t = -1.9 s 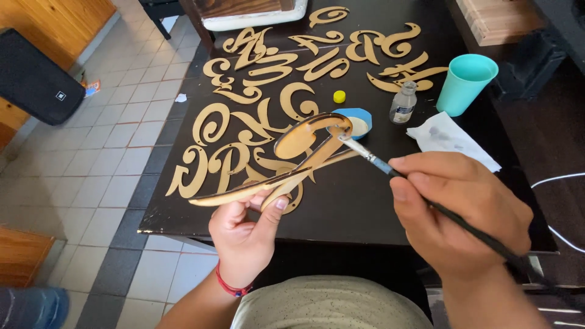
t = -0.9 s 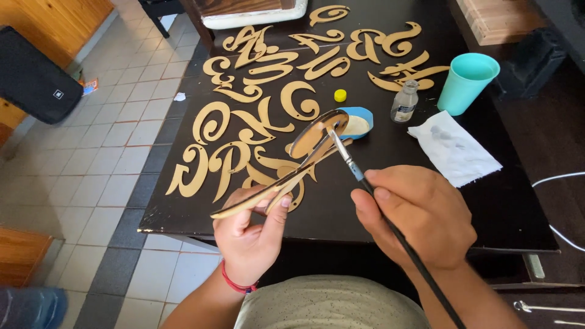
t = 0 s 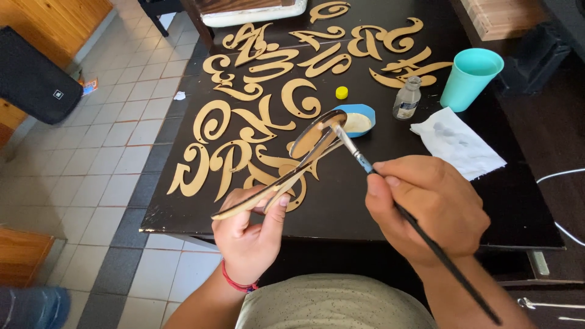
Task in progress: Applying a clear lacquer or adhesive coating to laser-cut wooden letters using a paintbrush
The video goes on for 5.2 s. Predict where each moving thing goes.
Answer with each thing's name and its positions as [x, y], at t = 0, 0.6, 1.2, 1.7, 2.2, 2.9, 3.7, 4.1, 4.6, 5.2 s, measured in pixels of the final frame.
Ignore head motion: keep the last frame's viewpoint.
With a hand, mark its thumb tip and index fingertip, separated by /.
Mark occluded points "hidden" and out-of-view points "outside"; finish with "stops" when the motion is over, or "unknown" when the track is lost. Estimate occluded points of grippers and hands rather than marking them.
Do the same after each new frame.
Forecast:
wooden letter X: [296, 170] [300, 156] [303, 158] [309, 159] [306, 159] [295, 170] [314, 158] [312, 155] [310, 146] [310, 149]
black-handled paintbrush: [409, 219] [411, 239] [401, 241] [399, 240] [398, 240] [407, 218] [367, 250] [388, 235] [382, 237] [379, 234]
left hand: [282, 198]/[276, 190] [273, 193]/[265, 183] [279, 194]/[269, 184] [283, 196]/[271, 185] [279, 194]/[268, 186] [284, 191]/[278, 188] [297, 189]/[286, 178] [296, 185]/[286, 176] stops
right hand: [374, 179]/[386, 191] [364, 205]/[381, 206] [364, 216]/[379, 216] [366, 212]/[380, 217] [353, 199]/[360, 203] [373, 180]/[371, 204] [327, 208]/[335, 221] [357, 190]/[359, 200] [348, 197]/[357, 203] [341, 201]/[352, 212]

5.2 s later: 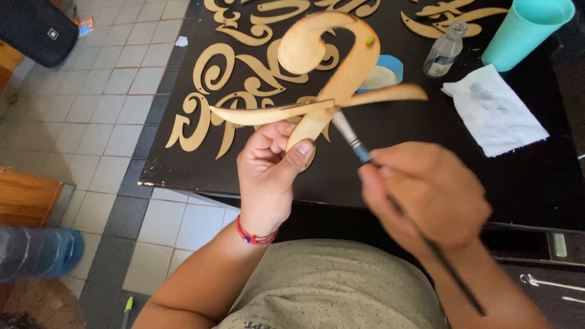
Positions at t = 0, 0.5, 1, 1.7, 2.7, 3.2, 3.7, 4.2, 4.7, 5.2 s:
wooden letter X: [329, 104] [326, 103] [322, 112] [328, 117] [252, 100] [232, 105] [256, 98] [273, 95] [276, 101] [276, 101]
black-handled paintbrush: [402, 210] [446, 207] [437, 214] [473, 212] [469, 71] [425, 56] [444, 51] [466, 91] [398, 138] [378, 173]
left hand: [307, 146]/[298, 136] [302, 145]/[292, 136] [297, 149]/[288, 140] [300, 154]/[292, 142] [252, 137]/[248, 128] [241, 138]/[245, 132] [251, 131]/[252, 121] [262, 131]/[260, 124] [262, 141]/[261, 134] [264, 140]/[269, 136]
right hand: [360, 169]/[373, 183] [403, 160]/[410, 167] [389, 172]/[400, 171] [416, 177]/[440, 177] [440, 71]/[438, 62] [401, 61]/[408, 67] [419, 54]/[422, 62] [461, 84]/[466, 84] [364, 124]/[378, 120] [344, 147]/[354, 146]

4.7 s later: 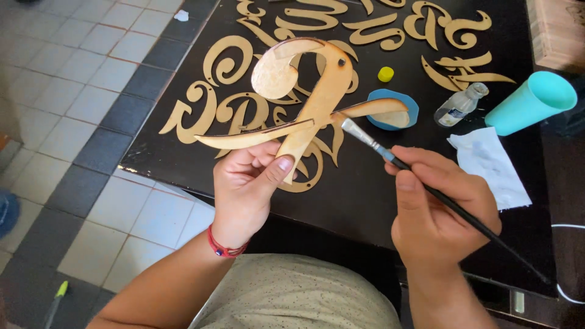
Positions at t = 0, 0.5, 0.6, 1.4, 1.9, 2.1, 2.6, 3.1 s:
wooden letter X: [311, 122] [310, 122] [303, 123] [320, 127] [326, 129] [321, 127] [318, 128] [317, 129]
black-handled paintbrush: [439, 195] [415, 226] [446, 217] [412, 246] [425, 251] [492, 229] [498, 246] [476, 258]
left hand: [288, 161]/[287, 152] [290, 161]/[294, 156] [288, 159]/[292, 155] [303, 161]/[306, 166] [309, 163]/[309, 169] [306, 163]/[304, 173] [304, 164]/[305, 169] [302, 164]/[306, 166]
right hand: [406, 172]/[420, 171] [382, 191]/[396, 194] [415, 181]/[430, 181] [392, 207]/[394, 212] [403, 202]/[411, 212] [464, 190]/[469, 198] [477, 212]/[495, 221] [456, 221]/[476, 229]

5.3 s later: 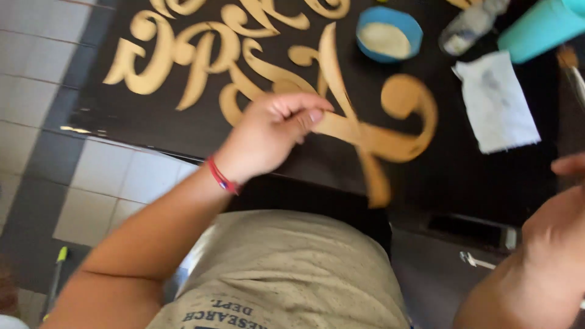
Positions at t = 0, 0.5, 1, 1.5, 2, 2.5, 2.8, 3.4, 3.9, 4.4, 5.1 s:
black-handled paintbrush: hidden [536, 100] [438, 3] [452, 8] [476, 17] [445, 0] [437, 5] [447, 7] [468, 5] [460, 13] [476, 91]
left hand: [319, 112]/[330, 110] [362, 98]/[363, 113] [346, 92]/[338, 105] [365, 52]/[362, 8] [352, 56]/[344, 45] [367, 52]/[353, 24] [364, 47]/[348, 30] [363, 47]/[349, 31] [365, 47]/[348, 31] [361, 44]/[352, 26] [334, 87]/[338, 91]

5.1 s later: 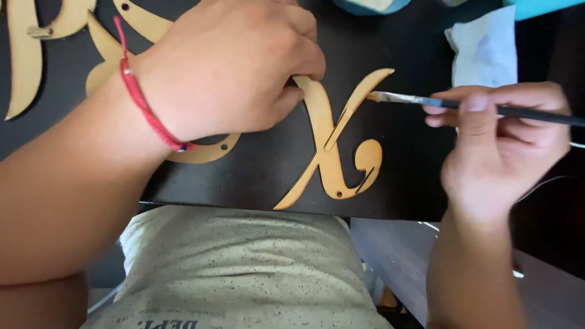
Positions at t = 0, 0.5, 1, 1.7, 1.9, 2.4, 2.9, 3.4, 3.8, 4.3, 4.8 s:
wooden letter X: [326, 148] [325, 152] [326, 153] [339, 133] [366, 160] outside outside hidden hidden hidden hidden
black-handled paintbrush: [484, 108] [466, 138] [463, 146] [481, 210] [503, 252] outside outside outside outside outside outside
left hand: [280, 79]/[287, 83] [298, 86]/[303, 103] [294, 79]/[313, 84] [325, 34]/[365, 10] [335, 60]/[385, 14] [311, 327]/[331, 201] unknown
right hand: [477, 91]/[495, 98] [431, 113]/[429, 115] [422, 132]/[437, 128] [447, 182]/[458, 192] [462, 211]/[475, 231] [477, 325]/[456, 326] outside outside outside outside outside

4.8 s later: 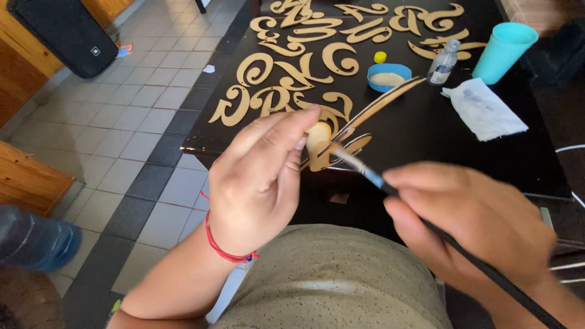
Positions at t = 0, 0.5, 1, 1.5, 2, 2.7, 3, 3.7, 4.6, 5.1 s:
wooden letter X: [325, 151] [331, 163] [327, 157] [328, 157] [327, 161] [327, 180] [324, 181] [323, 174] [325, 174] [329, 179]
black-handled paintbrush: [443, 236] [471, 220] [442, 247] [442, 241] [444, 249] [467, 243] [497, 230] [496, 234] [481, 235] [480, 231]
left hand: [289, 139]/[311, 113] [298, 124]/[313, 106] [296, 129]/[309, 108] [295, 141]/[319, 114] [296, 130]/[315, 110] [289, 121]/[304, 107] [287, 125]/[301, 111] [282, 120]/[298, 104] [289, 119]/[302, 106] [291, 121]/[305, 108]
right hand: [393, 198]/[399, 188] [421, 188]/[422, 179] [393, 223]/[414, 219] [401, 222]/[417, 213] [399, 219]/[411, 214] [433, 234]/[430, 216] [472, 217]/[461, 180] [455, 206]/[474, 217] [447, 242]/[455, 236] [446, 225]/[447, 204]

